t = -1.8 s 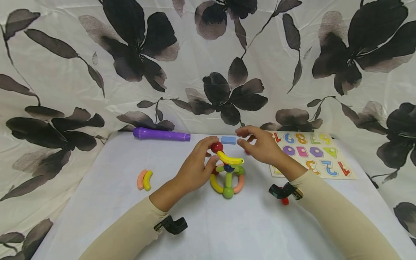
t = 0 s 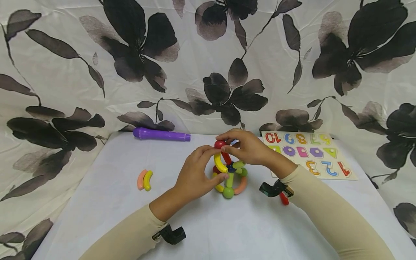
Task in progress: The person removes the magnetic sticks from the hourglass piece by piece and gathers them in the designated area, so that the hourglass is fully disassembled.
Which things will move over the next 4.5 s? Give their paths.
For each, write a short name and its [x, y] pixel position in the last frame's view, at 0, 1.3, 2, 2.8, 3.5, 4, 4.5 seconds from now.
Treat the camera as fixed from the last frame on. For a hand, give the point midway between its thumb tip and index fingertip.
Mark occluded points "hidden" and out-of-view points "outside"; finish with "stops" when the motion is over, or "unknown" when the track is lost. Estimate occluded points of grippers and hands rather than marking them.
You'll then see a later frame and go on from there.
yellow curved magnetic stick: [219, 164] [217, 164] [209, 167] [174, 176] [154, 181] stops
left hand: [218, 163] [215, 163] [208, 165] [173, 176] [153, 181] [152, 181] [172, 167]

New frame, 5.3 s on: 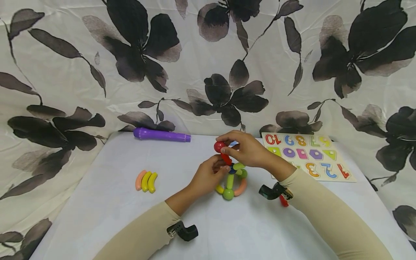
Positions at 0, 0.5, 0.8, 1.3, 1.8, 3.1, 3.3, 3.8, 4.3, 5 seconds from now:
red magnetic ball: [220, 147] [220, 149] [223, 150] [224, 153] [226, 146] [264, 154] [264, 155] [263, 157] stops
right hand: [214, 146] [215, 148] [217, 150] [217, 154] [220, 148] [256, 154] [257, 156] [256, 158] [252, 153] [231, 165]

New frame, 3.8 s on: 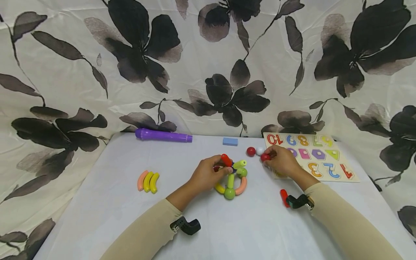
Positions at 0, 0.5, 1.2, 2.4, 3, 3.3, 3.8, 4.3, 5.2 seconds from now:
light green magnetic stick: [240, 164] [240, 164] [240, 165] [253, 157] [281, 163] [289, 170] [295, 188] [292, 195] [291, 200]
right hand: [258, 158] [253, 153] [233, 166] [246, 158] [272, 164] [280, 171] [284, 189] [282, 196] [274, 181]

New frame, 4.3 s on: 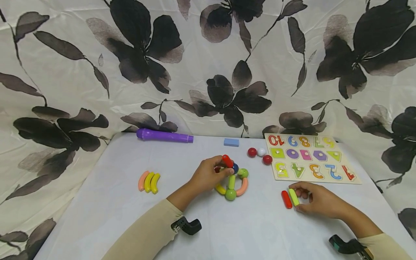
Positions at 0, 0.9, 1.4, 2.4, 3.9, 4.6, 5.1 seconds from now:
red magnetic stick: [228, 161] [227, 161] [228, 163] [236, 161] [265, 160] [298, 168] [308, 183]
right hand: [284, 198] [276, 182] [241, 165] [229, 160] [257, 159] [288, 167] [298, 184]

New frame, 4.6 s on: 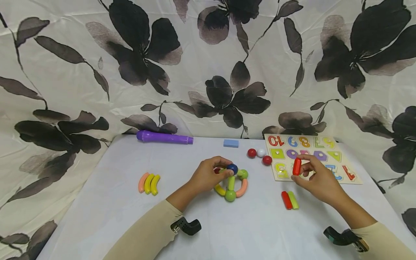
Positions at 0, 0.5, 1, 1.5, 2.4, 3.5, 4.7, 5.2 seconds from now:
red magnetic stick: [297, 167] [307, 183] [300, 198] [298, 199] [300, 204] hidden hidden hidden
left hand: [226, 168] [226, 168] [226, 168] [226, 168] [224, 179] stops
right hand: [287, 167] [297, 184] [291, 200] [288, 202] [249, 172] [223, 170] [223, 168] [225, 162]

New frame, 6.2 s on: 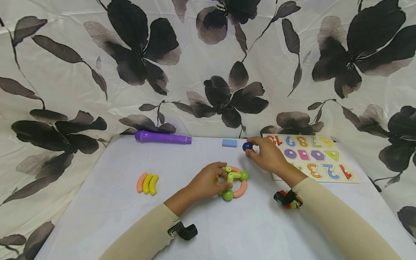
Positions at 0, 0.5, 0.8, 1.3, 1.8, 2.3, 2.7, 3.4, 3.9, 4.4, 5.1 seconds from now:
dark blue magnetic ball: [248, 147] [242, 146] [241, 147] [241, 149] stops
light green magnetic stick: [236, 175] [236, 175] [236, 175] [236, 175] [236, 175] [236, 175] [236, 175] [236, 174] [237, 173] [240, 170] [252, 161]
left hand: [223, 184] [219, 181] stops
right hand: [240, 146] [235, 144] [234, 146] [234, 148] [233, 149] [235, 152] [233, 172] [230, 175] [230, 175] [233, 172] [242, 161]

